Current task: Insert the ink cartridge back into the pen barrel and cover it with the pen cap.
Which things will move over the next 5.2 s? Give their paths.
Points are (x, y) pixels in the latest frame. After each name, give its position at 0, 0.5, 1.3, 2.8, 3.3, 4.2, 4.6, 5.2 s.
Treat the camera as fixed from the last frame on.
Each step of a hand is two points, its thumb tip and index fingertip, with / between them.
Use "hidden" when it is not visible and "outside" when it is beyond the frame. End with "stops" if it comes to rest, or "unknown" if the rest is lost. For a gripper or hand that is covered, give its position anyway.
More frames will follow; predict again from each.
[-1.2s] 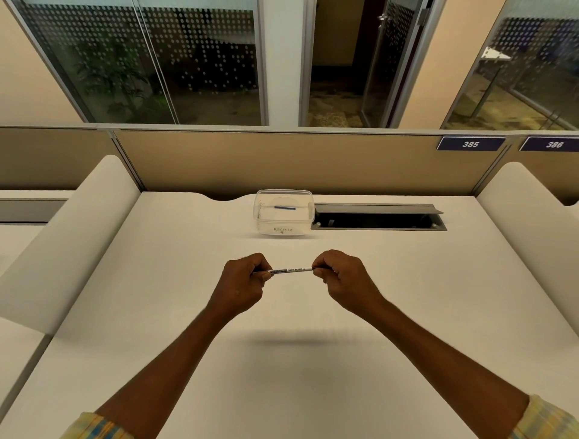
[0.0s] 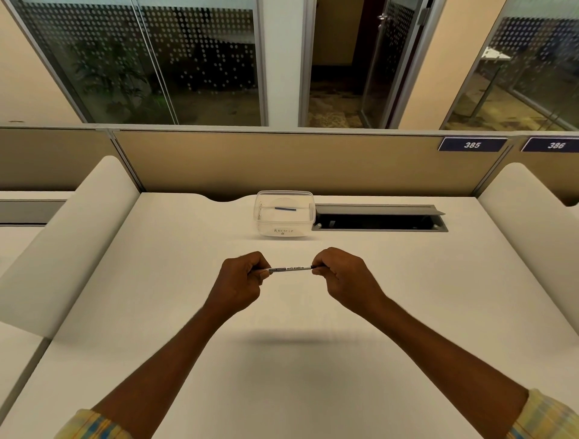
left hand: (258, 273)/(264, 277) (259, 273)/(264, 277) (258, 273)/(264, 276) (265, 275)/(271, 279) (253, 273)/(266, 273) (272, 265)/(278, 260) (269, 265)/(275, 259) (272, 272)/(279, 268)
right hand: (317, 268)/(318, 269) (321, 267)/(319, 268) (323, 266)/(321, 268) (333, 267)/(326, 270) (321, 267)/(318, 270) (319, 261)/(317, 257) (322, 264)/(320, 259) (321, 273)/(319, 271)

